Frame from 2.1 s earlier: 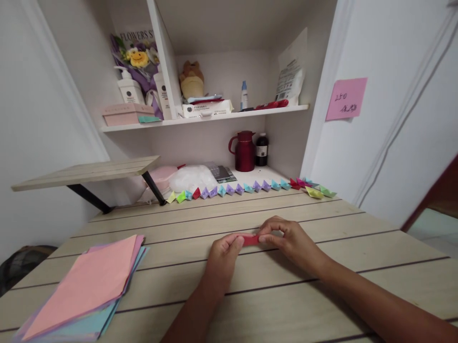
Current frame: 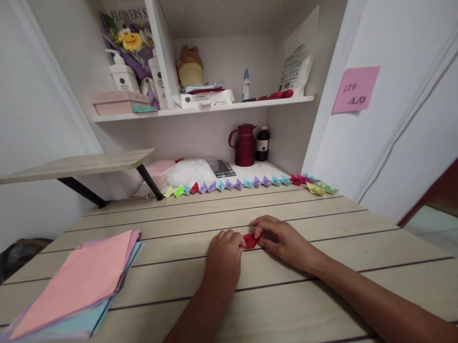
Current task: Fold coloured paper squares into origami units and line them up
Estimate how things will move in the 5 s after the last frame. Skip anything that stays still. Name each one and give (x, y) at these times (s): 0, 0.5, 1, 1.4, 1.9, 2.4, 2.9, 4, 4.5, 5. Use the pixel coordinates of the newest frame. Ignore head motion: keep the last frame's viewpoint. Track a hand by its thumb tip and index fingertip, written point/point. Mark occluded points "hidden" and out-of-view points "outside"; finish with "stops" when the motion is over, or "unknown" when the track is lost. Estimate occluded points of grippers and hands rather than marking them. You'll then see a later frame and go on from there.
left hand: (238, 246)/(245, 252) (240, 248)/(246, 253) (243, 250)/(248, 254) (243, 252)/(249, 251) (249, 254)/(249, 251) (246, 252)/(251, 254) (246, 250)/(253, 255) (239, 254)/(243, 244) (233, 238)/(231, 242) (232, 239)/(234, 240)
right hand: (262, 241)/(257, 242) (259, 242)/(256, 241) (255, 245)/(252, 248) (255, 240)/(254, 248) (255, 240)/(252, 246) (264, 221)/(259, 226) (257, 228)/(255, 235) (264, 242)/(254, 230) (273, 246)/(266, 232) (271, 247)/(267, 242)

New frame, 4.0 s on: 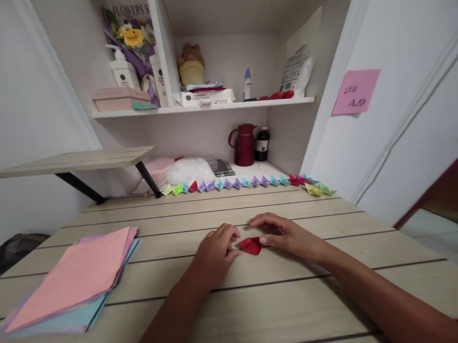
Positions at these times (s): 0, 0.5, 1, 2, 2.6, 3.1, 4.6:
red origami unit: (250, 246) (251, 243) (252, 243) (311, 179) (303, 186) (304, 187) (307, 184)
left hand: (236, 252)/(240, 242) (230, 236)/(229, 240) (230, 237)/(232, 238) (232, 235)/(231, 242) (232, 235)/(232, 244) (232, 236)/(233, 243) (231, 231)/(231, 237)
right hand: (261, 241)/(252, 229) (271, 244)/(264, 231) (268, 246)/(265, 241) (320, 184)/(316, 186) (312, 189)/(310, 191) (312, 189)/(311, 191) (258, 218)/(252, 213)

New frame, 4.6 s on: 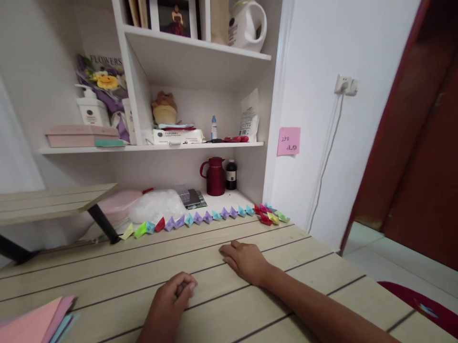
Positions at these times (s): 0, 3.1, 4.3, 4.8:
salmon pink paper square: (30, 324) (8, 338) (221, 305) (207, 297)
left hand: (195, 283)/(196, 292) outside (200, 294)/(198, 267) (194, 288)/(202, 276)
right hand: (225, 261)/(221, 254) (231, 262)/(231, 255) (226, 264)/(228, 239) (205, 298)/(195, 289)

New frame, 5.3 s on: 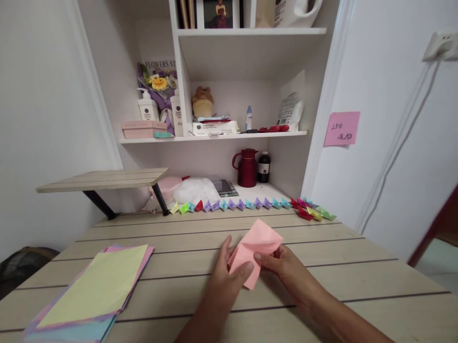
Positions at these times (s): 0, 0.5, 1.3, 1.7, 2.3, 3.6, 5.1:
salmon pink paper square: (255, 250) (244, 267) (250, 269) (248, 264) (245, 262) (251, 268) (240, 258)
left hand: (249, 260)/(232, 238) (236, 253)/(237, 257) (232, 269)/(245, 265) (237, 278)/(250, 277) (234, 283)/(255, 277) (240, 276)/(246, 280) (229, 249)/(233, 248)
right hand: (255, 256)/(249, 250) (273, 233)/(263, 224) (269, 267)/(261, 276) (265, 269)/(265, 272) (258, 260)/(260, 255) (279, 280)/(256, 251) (260, 257)/(249, 231)

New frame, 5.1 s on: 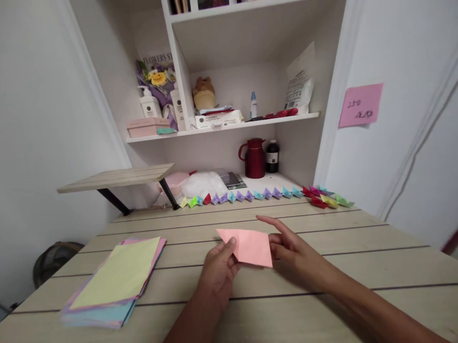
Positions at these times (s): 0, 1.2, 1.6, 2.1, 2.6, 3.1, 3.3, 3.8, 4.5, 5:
salmon pink paper square: (248, 247) (253, 248) (255, 251) (259, 256) (267, 238) (262, 243) (262, 244) (263, 249) (271, 256) (269, 255)
left hand: (238, 239)/(242, 238) (254, 249)/(259, 246) (262, 262)/(264, 257) (260, 266)/(263, 264) (248, 242)/(246, 245) (250, 245)/(249, 252) (251, 245)/(250, 252) (250, 244)/(250, 261) (256, 249)/(252, 265) (255, 248)/(252, 257)
right hand: (269, 246)/(257, 220) (264, 244)/(272, 247) (267, 243)/(267, 234) (265, 266)/(256, 239) (268, 234)/(273, 242) (262, 239)/(270, 248) (262, 240)/(270, 248) (277, 221)/(265, 236) (276, 232)/(268, 218) (275, 258)/(259, 222)

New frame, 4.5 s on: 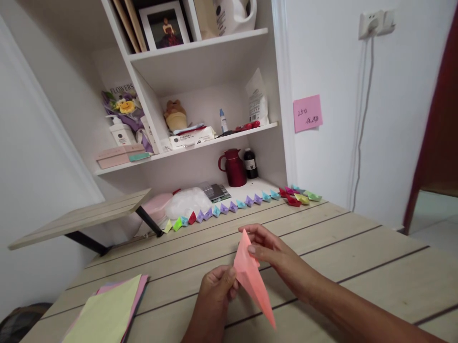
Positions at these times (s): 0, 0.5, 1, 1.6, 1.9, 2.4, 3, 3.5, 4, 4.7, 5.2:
salmon pink paper square: (250, 274) (251, 272) (258, 300) (254, 308) (256, 305) (254, 308) (255, 311) (250, 311) (249, 309) (244, 284) (251, 288)
left hand: (237, 269)/(237, 287) (238, 267)/(238, 278) (238, 282)/(242, 266) (236, 296)/(240, 283) (237, 296)/(241, 288) (240, 295)/(241, 287) (220, 290)/(233, 278) (235, 301)/(236, 284) (235, 296)/(241, 284) (231, 283)/(234, 278) (242, 291)/(234, 286)
right hand: (251, 248)/(243, 234) (256, 275)/(238, 238) (263, 283)/(251, 274) (263, 287)/(260, 282) (262, 287)/(249, 287) (248, 295)/(249, 290) (272, 301)/(249, 304) (268, 302)/(244, 301) (257, 301)/(261, 313) (255, 287)/(247, 288) (258, 276)/(250, 267)

